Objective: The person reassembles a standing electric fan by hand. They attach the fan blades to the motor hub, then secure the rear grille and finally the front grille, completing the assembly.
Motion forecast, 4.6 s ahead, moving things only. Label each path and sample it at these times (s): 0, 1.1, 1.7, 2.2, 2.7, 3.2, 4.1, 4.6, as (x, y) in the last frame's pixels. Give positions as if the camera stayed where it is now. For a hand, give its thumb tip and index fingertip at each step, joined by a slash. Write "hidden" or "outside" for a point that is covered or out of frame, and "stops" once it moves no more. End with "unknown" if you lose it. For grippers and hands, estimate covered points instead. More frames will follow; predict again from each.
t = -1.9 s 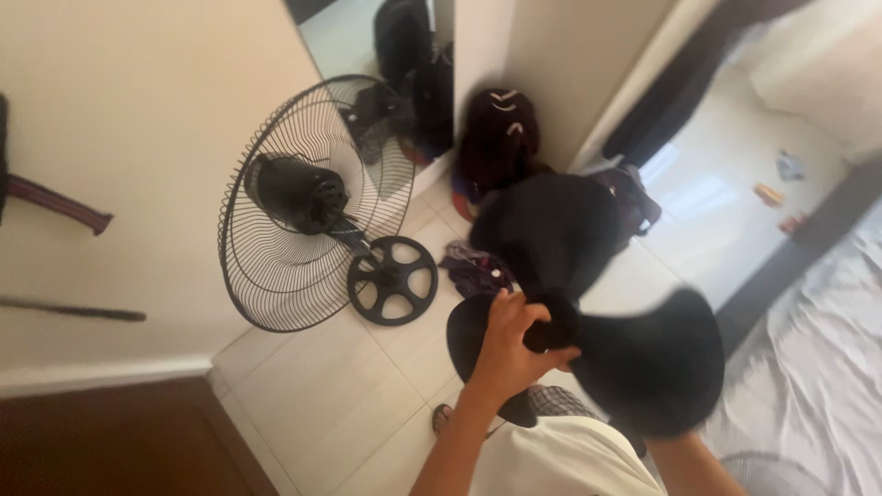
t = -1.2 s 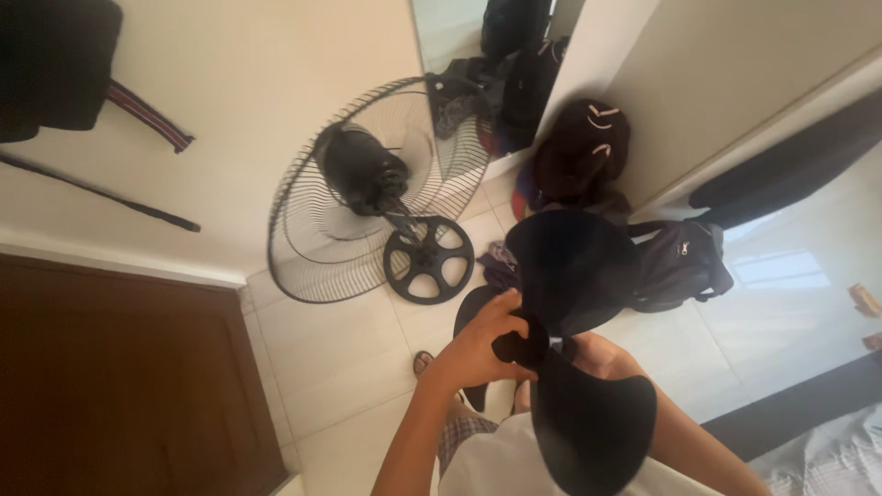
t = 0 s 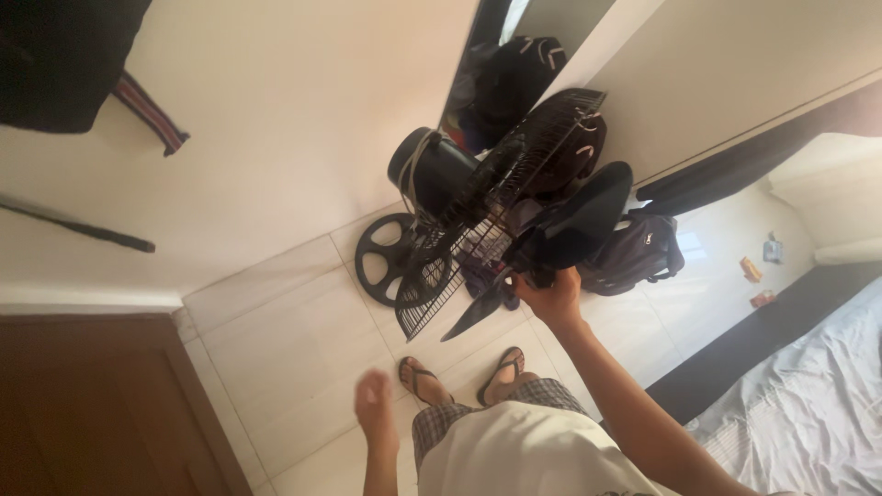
black three-blade fan propeller: (535, 258) (531, 253) (530, 249) (513, 233) (511, 233) (510, 231) (591, 278) (633, 324)
black standing fan with rear grille: (462, 197) (456, 197) (458, 196) (455, 197) (453, 195) (453, 195) (447, 185) (446, 178)
left hand: (385, 376)/(378, 368) (418, 336)/(418, 299) (423, 339)/(422, 302) (426, 340)/(424, 302) (424, 332)/(422, 297) (435, 335)/(435, 296) (434, 322)/(427, 286) (414, 313)/(406, 278)
right hand: (515, 276)/(536, 254) (514, 272)/(534, 241) (515, 269)/(540, 234) (499, 257)/(527, 215) (498, 256)/(524, 216) (501, 252)/(530, 216) (620, 288)/(579, 272) (650, 340)/(605, 321)

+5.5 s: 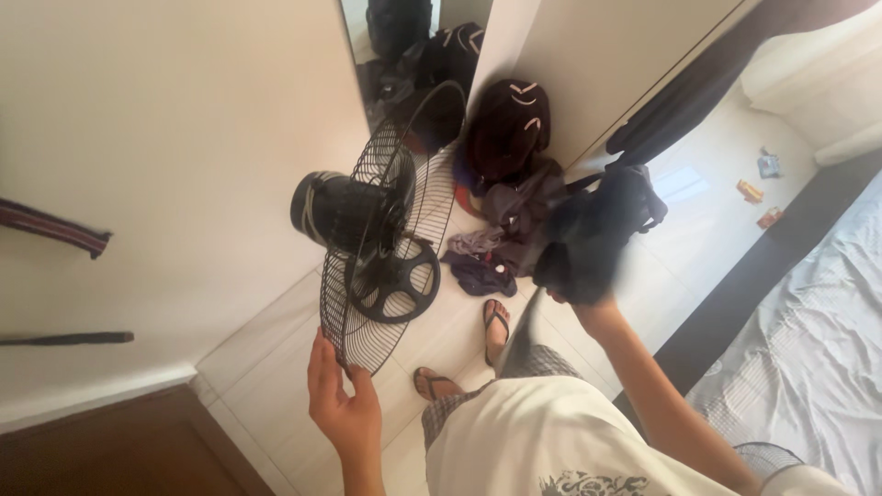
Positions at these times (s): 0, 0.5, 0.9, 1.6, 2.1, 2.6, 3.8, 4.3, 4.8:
black three-blade fan propeller: (562, 269) (497, 250) (479, 250) (477, 245) (474, 246) (470, 246) (482, 241) (479, 240) (474, 243)
black standing fan with rear grille: (372, 220) (374, 227) (368, 234) (366, 236) (366, 237) (367, 235) (356, 237) (360, 235) (363, 233)
left hand: (353, 367)/(328, 338) (359, 366)/(336, 336) (369, 371)/(343, 338) (373, 370)/(351, 339) (373, 373)/(351, 343) (377, 371)/(357, 340) (376, 369)/(353, 339) (380, 365)/(357, 334) (384, 367)/(362, 336)
right hand: (563, 273)/(554, 272) (490, 263)/(496, 249) (473, 263)/(478, 245) (474, 257)/(478, 243) (468, 262)/(473, 243) (465, 261)/(468, 234) (486, 263)/(492, 226) (474, 261)/(479, 227) (463, 267)/(471, 229)

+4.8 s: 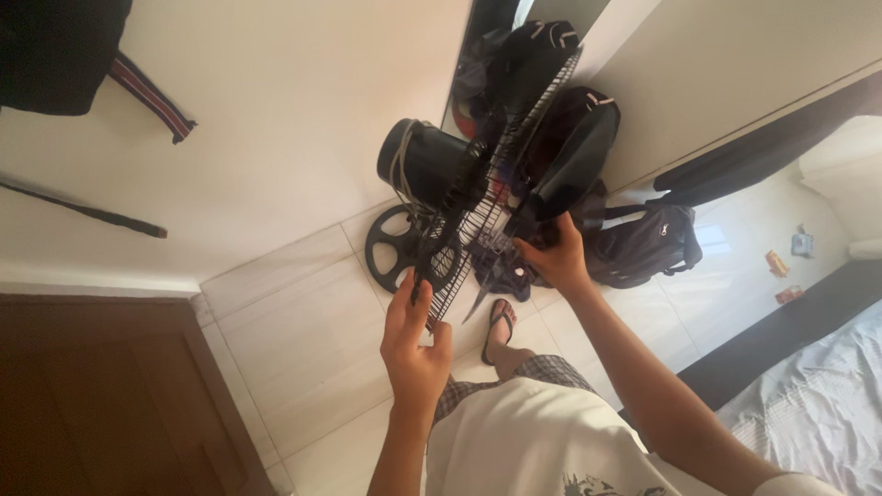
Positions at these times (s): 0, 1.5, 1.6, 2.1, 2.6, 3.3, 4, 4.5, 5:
black three-blade fan propeller: (535, 223) (525, 219) (524, 219) (561, 243) (641, 297) (634, 316) (533, 235) (526, 219) (507, 208)
black standing fan with rear grille: (452, 176) (449, 178) (449, 178) (444, 170) (468, 159) (473, 162) (470, 164) (458, 162) (453, 161)
left hand: (433, 318)/(426, 280) (428, 316)/(421, 280) (427, 315)/(421, 280) (423, 310)/(413, 276) (412, 302)/(401, 271) (410, 301)/(398, 267) (417, 304)/(409, 270) stops
right hand: (517, 244)/(535, 209) (523, 224)/(518, 226) (519, 228)/(518, 222) (577, 231)/(556, 238) (646, 315)/(612, 292) (644, 300)/(606, 299) (541, 235)/(526, 233) (534, 218)/(521, 219) (523, 196)/(506, 204)

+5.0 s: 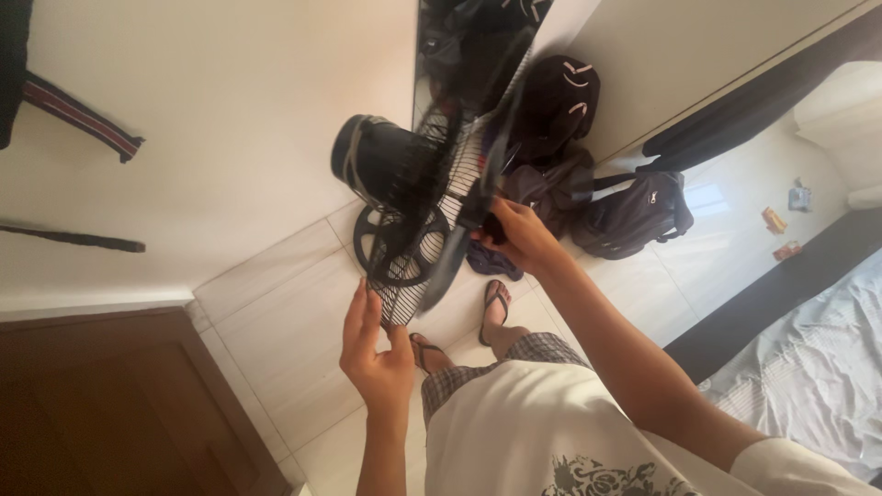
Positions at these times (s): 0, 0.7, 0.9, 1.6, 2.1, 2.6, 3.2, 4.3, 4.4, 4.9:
black three-blade fan propeller: (480, 211) (492, 217) (498, 221) (496, 219) (488, 213) (487, 217) (490, 215) (509, 214) (524, 215) (535, 223)
left hand: (390, 323)/(377, 288) (391, 324)/(377, 290) (389, 324)/(374, 287) (389, 321)/(375, 285) (391, 321)/(375, 287) (392, 322)/(375, 289) (391, 323)/(376, 289) (406, 315)/(395, 283) (404, 314)/(393, 282) (429, 337)/(418, 320)
right hand: (494, 197)/(479, 207) (507, 201)/(487, 214) (509, 212)/(493, 220) (502, 214)/(490, 212) (497, 201)/(481, 206) (502, 196)/(484, 214) (501, 211)/(489, 204) (512, 226)/(515, 200) (525, 232)/(526, 211) (550, 204)/(522, 214)

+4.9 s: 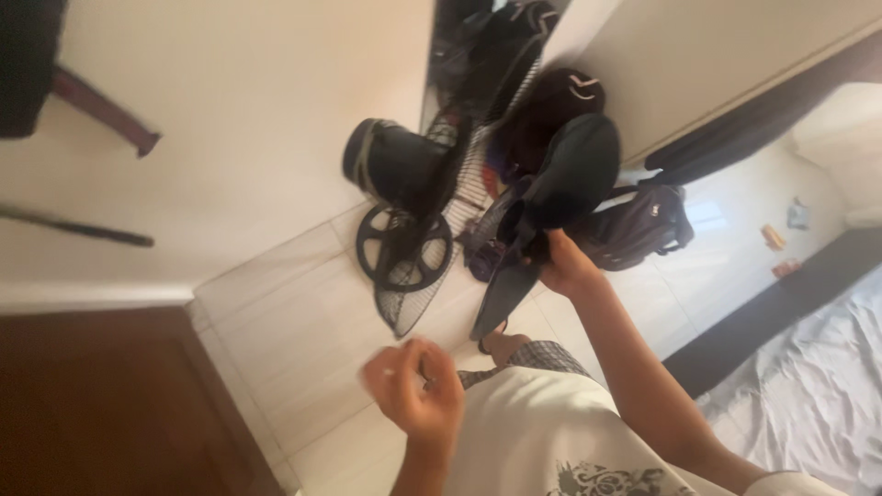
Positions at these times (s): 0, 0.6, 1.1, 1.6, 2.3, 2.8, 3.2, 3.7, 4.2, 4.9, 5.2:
black three-blade fan propeller: (531, 230) (555, 242) (538, 229) (512, 228) (513, 224) (519, 225) (519, 227) (503, 215) (493, 212) (601, 262) (737, 328)
black standing fan with rear grille: (425, 176) (425, 188) (426, 181) (426, 181) (426, 185) (432, 183) (436, 184) (434, 184) (427, 181) (460, 170) (526, 170)
left hand: (429, 341)/(419, 324) (473, 222)/(476, 223) (456, 296)/(469, 303) (401, 347)/(406, 369) (414, 308)/(397, 276) (408, 309)/(397, 279) (411, 308)/(401, 279) (413, 308)/(404, 285) (412, 314)/(404, 286) (452, 299)/(434, 269) (604, 383)/(609, 374)
right hand: (545, 211)/(518, 221) (556, 249)/(545, 252) (534, 255)/(529, 249) (512, 232)/(509, 222) (507, 232)/(508, 217) (519, 242)/(519, 243) (516, 232)/(516, 222) (500, 232)/(509, 200) (492, 215)/(493, 196) (628, 265)/(598, 260) (739, 335)/(719, 313)

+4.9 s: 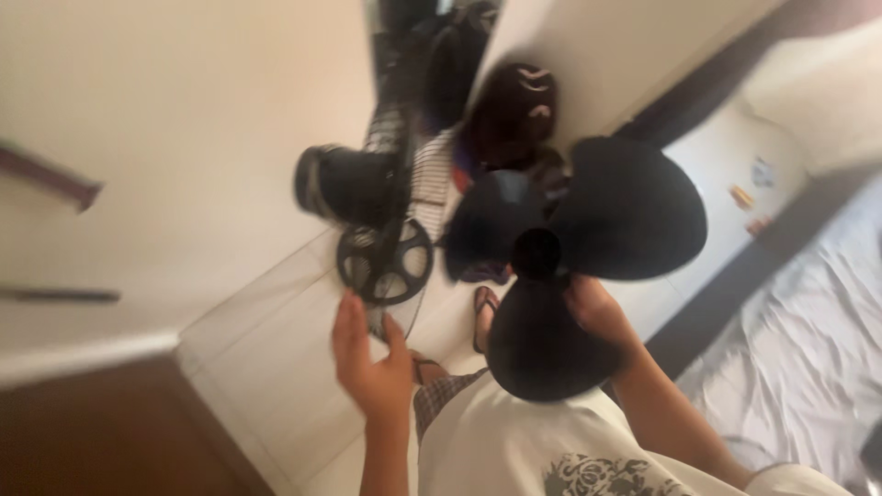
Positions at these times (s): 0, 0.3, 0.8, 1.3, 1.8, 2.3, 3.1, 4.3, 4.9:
black three-blade fan propeller: (536, 254) (661, 300) (716, 284) (688, 262) (659, 255) (614, 238) (520, 215) stops
black standing fan with rear grille: (380, 192) (444, 180) (444, 180) (444, 180) (444, 180) (444, 180) (444, 180) (449, 189) (443, 191)
left hand: (388, 316)/(359, 293) (530, 375)/(528, 367) (751, 316)/(760, 298) (735, 274)/(745, 260) (674, 272)/(683, 251) (588, 296)/(603, 259) (474, 350)/(432, 346) (453, 337)/(427, 313) (457, 339)/(432, 315)
right hand: (560, 254)/(535, 252) (661, 307)/(645, 287) (706, 290)/(684, 279) (666, 269)/(644, 270) (667, 254)/(643, 259) (631, 226)/(611, 231) (533, 206)/(525, 205) (532, 200)/(519, 201) (524, 207)/(514, 197)

